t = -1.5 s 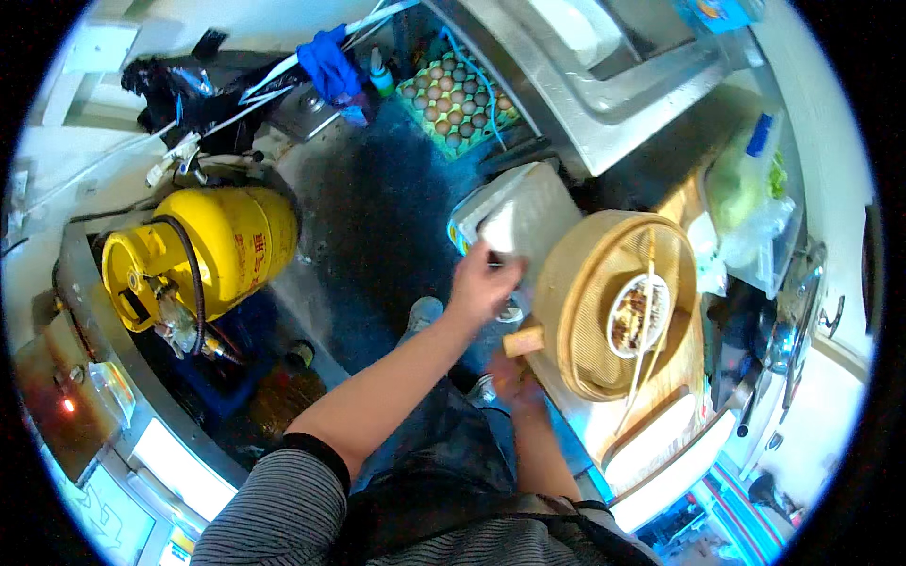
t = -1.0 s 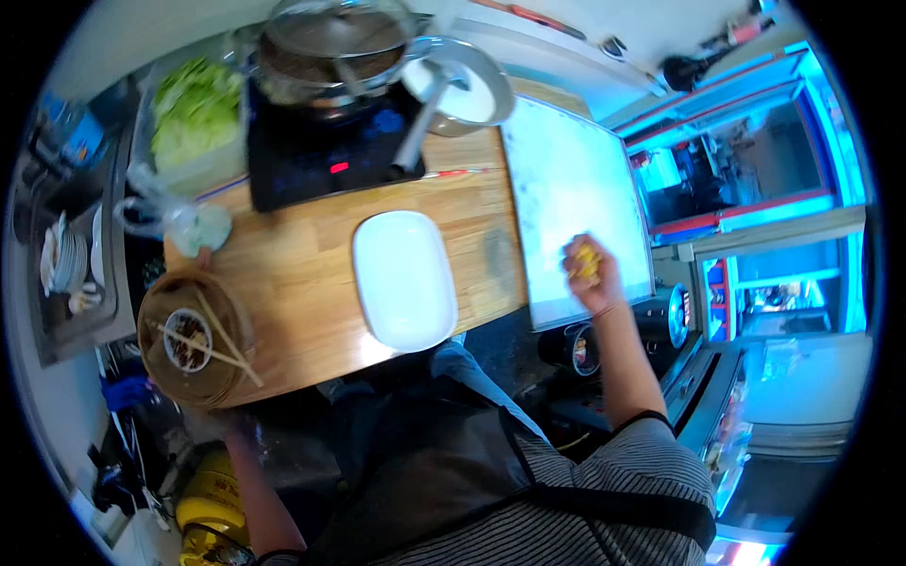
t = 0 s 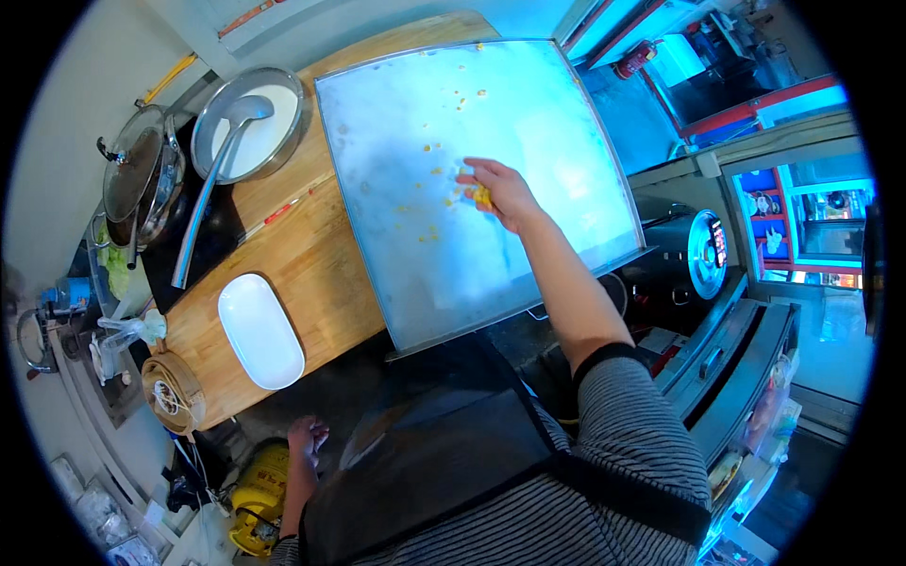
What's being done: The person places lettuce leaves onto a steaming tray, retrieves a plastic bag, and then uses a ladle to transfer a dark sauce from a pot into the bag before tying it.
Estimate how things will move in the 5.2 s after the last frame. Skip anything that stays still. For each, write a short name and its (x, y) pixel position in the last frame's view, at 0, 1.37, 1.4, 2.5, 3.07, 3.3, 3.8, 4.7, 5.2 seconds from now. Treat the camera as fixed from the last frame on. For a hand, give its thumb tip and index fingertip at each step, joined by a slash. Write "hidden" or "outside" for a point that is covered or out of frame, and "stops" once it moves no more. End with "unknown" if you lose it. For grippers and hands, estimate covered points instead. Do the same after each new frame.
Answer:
handful of corn kernels: (481, 195) (462, 184) stops
left hand: (310, 419)/(311, 418) (359, 419)/(362, 417) (357, 416)/(362, 415) (212, 392)/(213, 393) (171, 378)/(172, 368) (178, 381)/(178, 373) (194, 387)/(191, 378) (309, 424)/(310, 420) (309, 419)/(309, 412)
right hand: (482, 168)/(470, 164) (593, 147)/(585, 141) (593, 146)/(587, 138) (298, 397)/(303, 395) (242, 345)/(238, 341) (244, 338)/(239, 327) (223, 347)/(227, 337) (419, 116)/(418, 109) (556, 198)/(550, 188)

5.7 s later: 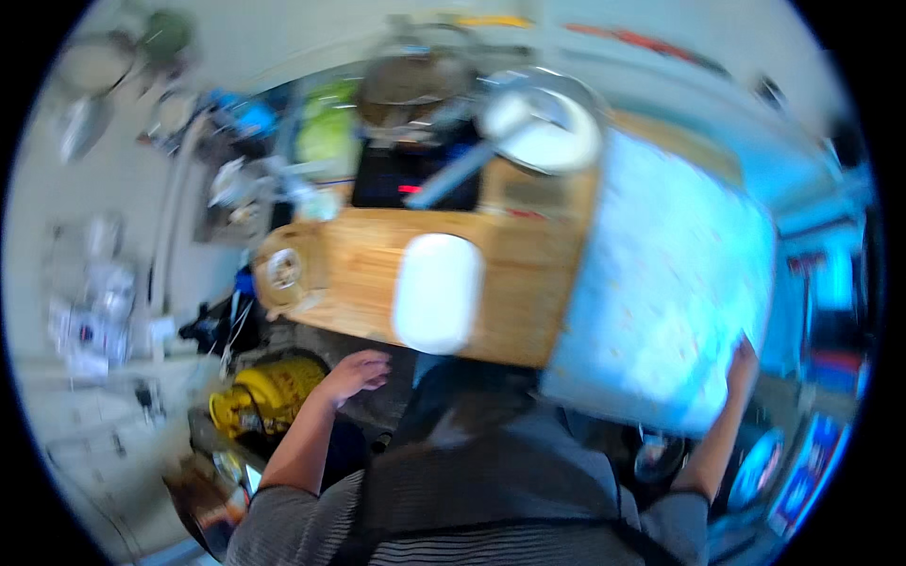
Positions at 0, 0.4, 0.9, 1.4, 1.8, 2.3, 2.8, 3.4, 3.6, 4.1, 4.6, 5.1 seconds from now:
large lettuce leaf: hidden hidden hidden (322, 121) (293, 124) (318, 121) (414, 149) (633, 312) (649, 337) (619, 319) (611, 350) (611, 350)
small lettuce leaf: hidden hidden hidden hidden (356, 111) (342, 112) (463, 193) (706, 361) (713, 367) stops
left hand: (382, 365)/(387, 359) (301, 173)/(305, 172) (332, 123)/(326, 120) (293, 128)/(293, 137) (266, 138)/(270, 144) (292, 134)/(292, 133) (357, 146)/(381, 141) (653, 319)/(656, 329) (663, 340)/(661, 344) (648, 345)/(648, 337) (616, 346)/(619, 314) (457, 327)/(455, 318)
right hand: (736, 350)/(739, 342) (685, 313)/(702, 288) (391, 284)/(393, 270) (350, 156)/(359, 133) (340, 139)/(346, 121) (319, 110)/(329, 92) (427, 158)/(436, 146) (710, 375)/(726, 354) (693, 360)/(683, 337) (647, 344)/(645, 341) (697, 392)/(696, 392) (726, 384)/(733, 376)

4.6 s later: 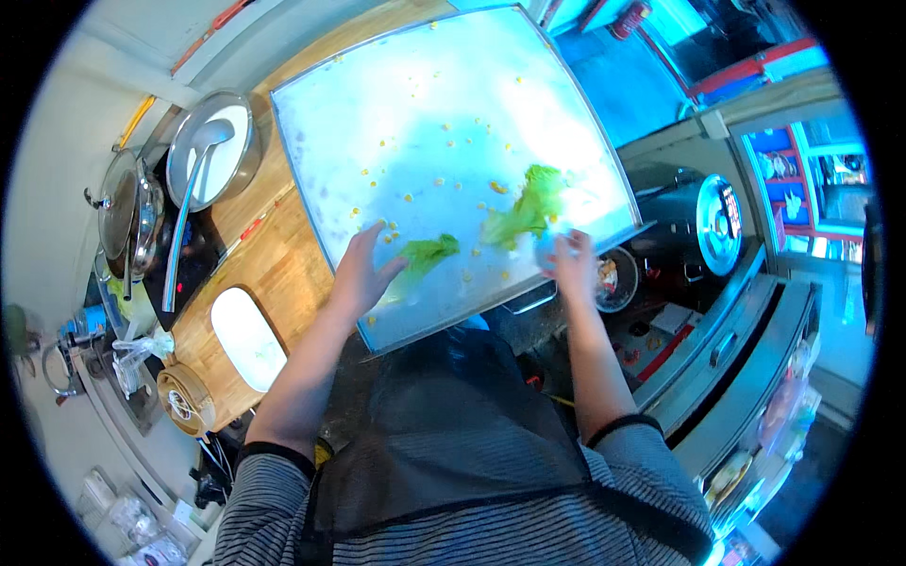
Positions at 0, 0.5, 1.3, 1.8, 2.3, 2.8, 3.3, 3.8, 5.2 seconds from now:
large metal steaming tray: (450, 167) (450, 167) (450, 167) (450, 167) (450, 167) (450, 167) (450, 167) (460, 159) (656, 237)
large lettuce leaf: (422, 258) (422, 258) (422, 258) (533, 237) (414, 262) stops
left hand: (398, 260)/(380, 231) (277, 349)/(272, 343) (406, 296)/(398, 258) (515, 250)/(526, 233) (380, 206)/(375, 200) (265, 276)/(261, 282) (281, 283)/(279, 287) (328, 298)/(335, 313) (432, 177)/(445, 179)
right hand: (549, 227)/(556, 225) (597, 189)/(600, 175) (582, 327)/(582, 318) (731, 467)/(745, 455) (661, 328)/(658, 315) (579, 348)/(582, 346) (589, 339)/(604, 332) (609, 148)/(600, 167) (717, 381)/(696, 378)

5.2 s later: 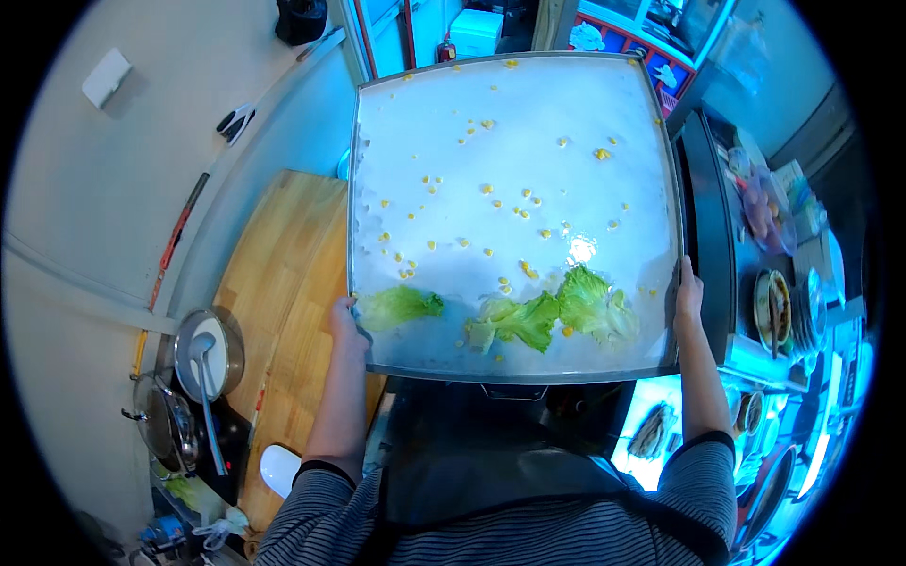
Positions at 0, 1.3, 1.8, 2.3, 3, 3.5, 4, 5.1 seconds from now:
large metal steaming tray: (512, 215) (560, 209) (586, 226) (601, 243) (624, 226) (681, 258) stops
container lined with plastic bags: (713, 469) (713, 469) (713, 469) (713, 469) (713, 469) (713, 469) (713, 469) (693, 451)
crumpled cleaning cloth: (651, 430) (651, 430) (651, 430) (651, 430) (651, 430) (662, 428) (678, 418) (644, 412)
left hand: (351, 295)/(362, 291) (367, 161)/(373, 163) (429, 95)/(453, 125) (478, 254)/(474, 239) (499, 138)/(502, 135) (644, 172)/(640, 178) (514, 277)/(512, 284) (518, 395)/(528, 391)
right hand: (689, 258)/(676, 274) (650, 336)/(631, 341) (660, 383)/(642, 378) (644, 377)/(623, 369) (554, 345)/(534, 341) (633, 435)/(649, 431) (668, 413)/(673, 416) (698, 486)/(709, 470)

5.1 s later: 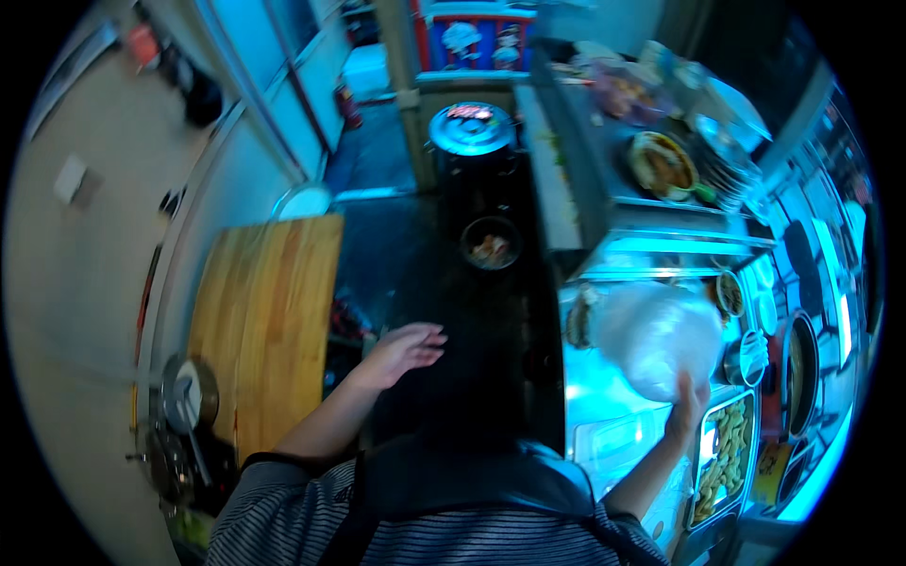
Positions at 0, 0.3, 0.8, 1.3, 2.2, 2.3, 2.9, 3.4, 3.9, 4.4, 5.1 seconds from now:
container lined with plastic bags: (660, 340) (331, 394) (255, 477) (263, 540) (242, 529) (241, 529) (239, 517) (237, 515) (228, 508) stops
glass pot lid: (159, 464) (159, 464) (159, 464) (159, 465) (282, 397) stops
long steel sauce ladle: hidden hidden (189, 476) (189, 476) (189, 476) (189, 476) (169, 456) (180, 437) (171, 440) (191, 472) (174, 481)
left hand: (423, 329)/(437, 327) (296, 376)/(312, 354) (252, 489)/(247, 472) (257, 549)/(250, 536) (247, 548)/(241, 533) (247, 548)/(241, 532) (252, 552)/(240, 526) (255, 552)/(243, 526) (246, 543)/(234, 518) (248, 542)/(236, 519) (249, 547)/(228, 523)
right hand: (682, 372)/(691, 353) (342, 381)/(336, 335) (257, 483)/(247, 490) (141, 449)/(137, 436) (260, 377)/(248, 360) (246, 382)/(226, 362) (176, 451)/(170, 454) (161, 399)/(169, 403) (149, 398)/(158, 403) (156, 423)/(169, 430) (162, 449)/(165, 446)

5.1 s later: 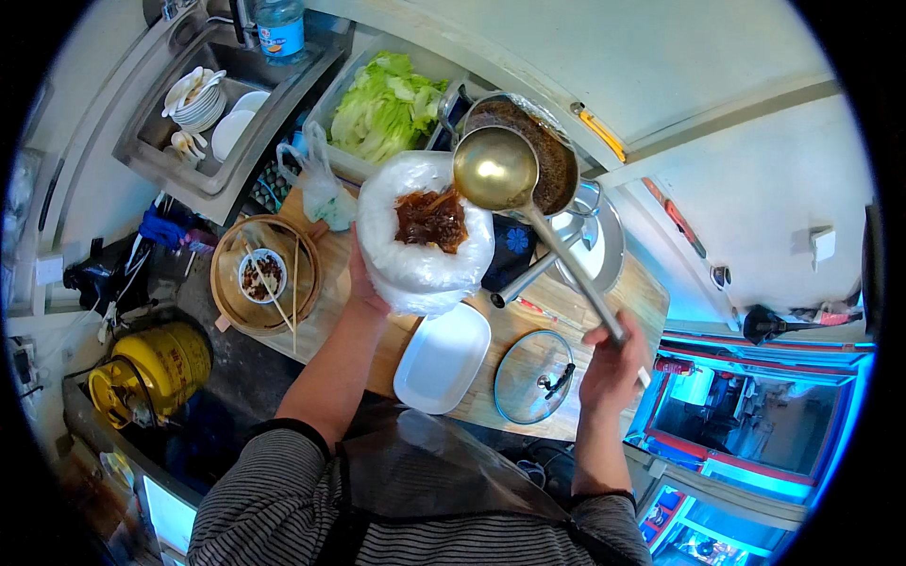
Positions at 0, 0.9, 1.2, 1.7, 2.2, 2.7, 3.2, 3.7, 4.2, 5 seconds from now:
container lined with plastic bags: (425, 232) (425, 232) (430, 229) (435, 230) (431, 231) (424, 250) (421, 316) (403, 322) (414, 321) (402, 327)
long steel sauce ladle: (549, 238) (581, 214) (595, 217) (544, 258) (553, 257) (557, 198) (535, 207) stops
left hand: (349, 227)/(401, 207) (354, 224)/(400, 208) (359, 217)/(409, 200) (362, 215)/(410, 195) (360, 215)/(409, 198) (357, 228)/(407, 212) (349, 271)/(409, 263) (341, 279)/(400, 273) (352, 282)/(405, 278) (356, 291)/(392, 290)
right hand: (629, 342)/(618, 314) (655, 256)/(638, 248) (682, 276)/(662, 261) (645, 327)/(623, 303) (647, 355)/(633, 326) (580, 257)/(583, 238) (575, 248)/(583, 219) (442, 294)/(437, 281) (450, 262)/(452, 254) (426, 289)/(432, 283)

